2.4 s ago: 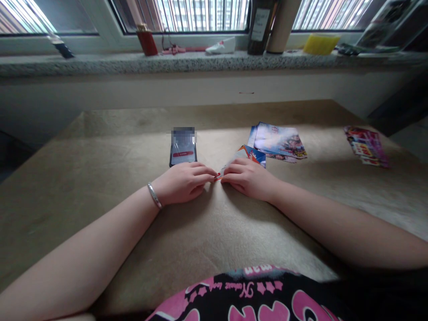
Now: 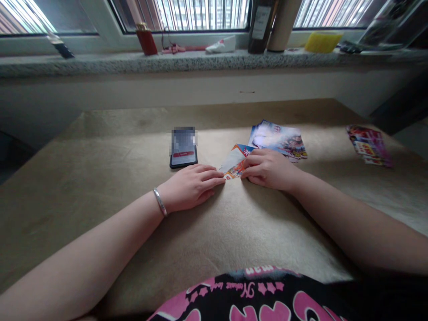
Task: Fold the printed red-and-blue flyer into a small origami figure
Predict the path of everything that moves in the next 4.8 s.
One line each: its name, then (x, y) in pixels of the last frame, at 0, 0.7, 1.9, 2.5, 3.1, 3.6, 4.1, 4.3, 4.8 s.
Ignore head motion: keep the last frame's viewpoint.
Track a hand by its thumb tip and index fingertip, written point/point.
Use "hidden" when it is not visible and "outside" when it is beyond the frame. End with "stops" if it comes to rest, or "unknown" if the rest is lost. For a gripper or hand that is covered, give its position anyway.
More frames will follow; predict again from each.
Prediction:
red-and-blue printed flyer: (236, 161) (235, 159) (235, 160) (235, 160) (237, 162) (235, 163) (234, 164) (233, 163) (227, 167)
left hand: (214, 191)/(227, 181) (215, 193)/(227, 181) (214, 192)/(226, 181) (214, 192)/(225, 181) (214, 188)/(223, 183) (212, 186)/(216, 189) (208, 182)/(214, 188) (212, 182)/(218, 181) (218, 193)/(226, 177)
right hand: (246, 175)/(241, 178) (247, 171)/(244, 174) (260, 168)/(253, 173) (266, 166)/(259, 171) (260, 161)/(257, 163) (247, 170)/(243, 164) (244, 176)/(241, 164) (243, 175)/(237, 164) (243, 164)/(237, 159)

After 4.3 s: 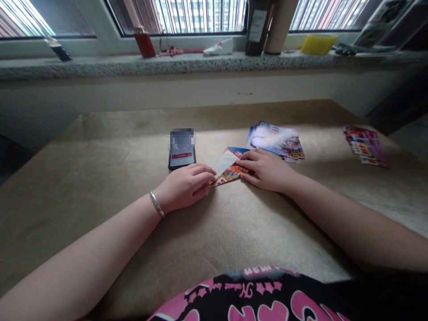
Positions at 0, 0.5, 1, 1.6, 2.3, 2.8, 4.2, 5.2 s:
red-and-blue printed flyer: (231, 165) (225, 168) (226, 169) (225, 168) (228, 170) (226, 173) (226, 173) (223, 166)
left hand: (210, 184)/(216, 182) (216, 194)/(224, 178) (216, 192)/(225, 179) (215, 193)/(228, 179) (216, 194)/(227, 180) (215, 190)/(222, 188) (212, 183)/(218, 179) (202, 180)/(196, 182)
right hand: (241, 176)/(235, 166) (241, 166)/(234, 161) (241, 167)/(232, 154) (238, 169)/(231, 155) (247, 162)/(243, 166) (239, 175)/(231, 167) (241, 176)/(231, 167) (243, 178)/(237, 176)

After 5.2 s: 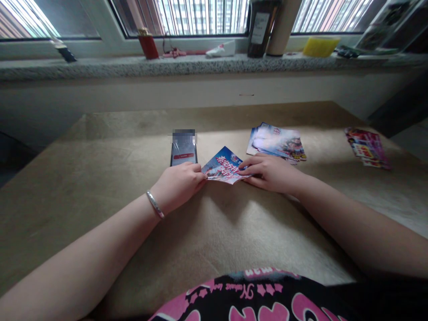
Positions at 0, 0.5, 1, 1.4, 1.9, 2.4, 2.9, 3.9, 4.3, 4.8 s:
left hand: (205, 180)/(199, 183) (206, 173)/(196, 176) (204, 173)/(196, 174) (202, 173)/(197, 173) (204, 175)/(204, 174) (210, 182)/(216, 180) (214, 186)/(218, 185) (222, 198)/(212, 190) (222, 184)/(219, 190) (217, 180)/(211, 185)
right hand: (245, 179)/(240, 178) (247, 170)/(255, 174) (248, 169)/(256, 171) (254, 171)/(256, 171) (253, 170)/(251, 171) (251, 178)/(248, 180) (247, 181)/(243, 182) (243, 184)/(240, 186) (242, 183)/(238, 184) (242, 181)/(240, 181)

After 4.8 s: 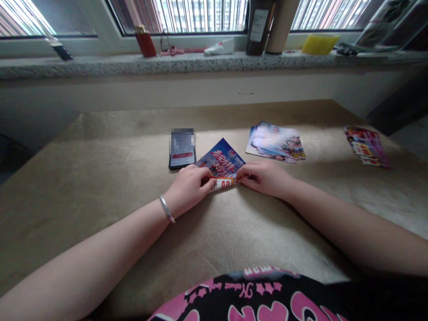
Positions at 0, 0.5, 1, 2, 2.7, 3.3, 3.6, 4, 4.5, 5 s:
left hand: (215, 180)/(209, 184) (213, 178)/(207, 182) (212, 176)/(208, 174) (217, 184)/(214, 182) (217, 186)/(217, 180) (221, 187)/(227, 179) (224, 188)/(228, 178) (225, 196)/(230, 179) (224, 198)/(228, 179) (223, 200)/(229, 182)
right hand: (240, 180)/(239, 180) (237, 181)/(234, 181) (237, 179)/(233, 179) (239, 180)/(233, 178) (237, 181)/(232, 178) (240, 179)/(237, 179) (240, 179)/(237, 180) (241, 179)/(237, 180) (240, 181)/(236, 180) (238, 183)/(230, 184)

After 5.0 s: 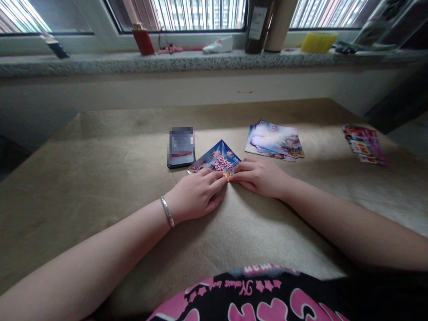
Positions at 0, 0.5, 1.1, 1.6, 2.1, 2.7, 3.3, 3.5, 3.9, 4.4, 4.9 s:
left hand: (223, 198)/(229, 180) (222, 197)/(231, 181) (222, 197)/(230, 182) (221, 197)/(229, 183) (221, 197)/(229, 182) (221, 197)/(229, 182) (220, 198)/(228, 183) (220, 198)/(229, 183) (221, 196)/(232, 182) (223, 194)/(231, 181) (212, 192)/(225, 185)
right hand: (238, 181)/(229, 182) (239, 181)/(231, 183) (249, 175)/(239, 181) (256, 172)/(246, 179) (264, 171)/(253, 178) (262, 169)/(258, 178) (265, 170)/(258, 177) (252, 174)/(242, 179) (245, 181)/(233, 184) stops

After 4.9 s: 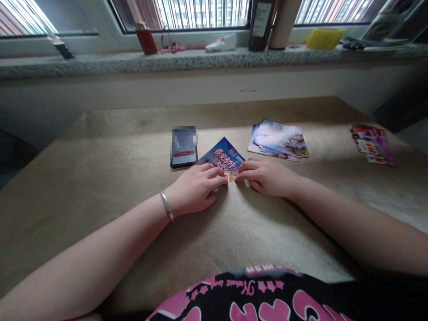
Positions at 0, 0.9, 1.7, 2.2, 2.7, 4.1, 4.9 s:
red-and-blue printed flyer: (224, 161) (223, 162) (223, 162) (224, 162) (223, 162) (230, 168) (236, 174)
left hand: (214, 192)/(227, 184) (204, 188)/(219, 190) (196, 187)/(210, 195) (193, 186)/(205, 196) (204, 189)/(217, 191) (219, 192)/(231, 194) (221, 196)/(231, 195)
right hand: (248, 179)/(235, 183) (249, 179)/(234, 183) (250, 179)/(236, 183) (248, 180)/(235, 183) (239, 186)/(225, 184) (251, 168)/(236, 169) (250, 158)/(245, 159)

